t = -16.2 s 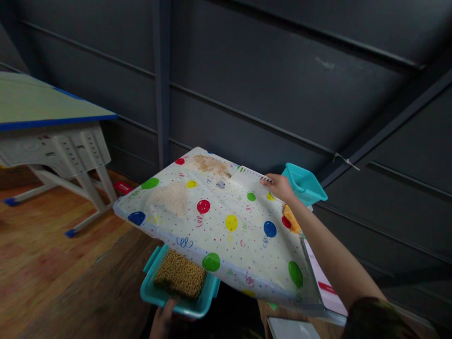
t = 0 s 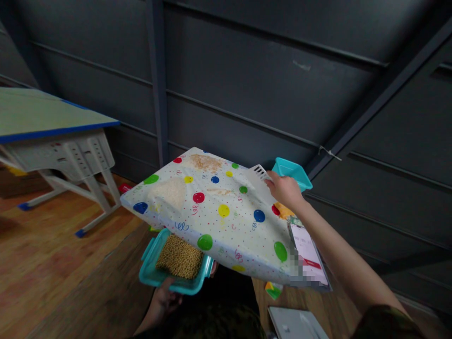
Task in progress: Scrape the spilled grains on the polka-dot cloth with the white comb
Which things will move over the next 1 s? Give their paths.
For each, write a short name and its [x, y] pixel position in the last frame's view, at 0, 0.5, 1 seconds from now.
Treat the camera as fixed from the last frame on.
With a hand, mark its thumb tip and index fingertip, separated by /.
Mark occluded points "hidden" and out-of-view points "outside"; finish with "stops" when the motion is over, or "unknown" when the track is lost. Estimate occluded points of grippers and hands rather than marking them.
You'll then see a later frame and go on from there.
white plastic comb scraper: [258, 182] [246, 182] [230, 190]
right hand: [267, 181]/[268, 174] [250, 180]/[252, 180] [232, 179]/[233, 176]

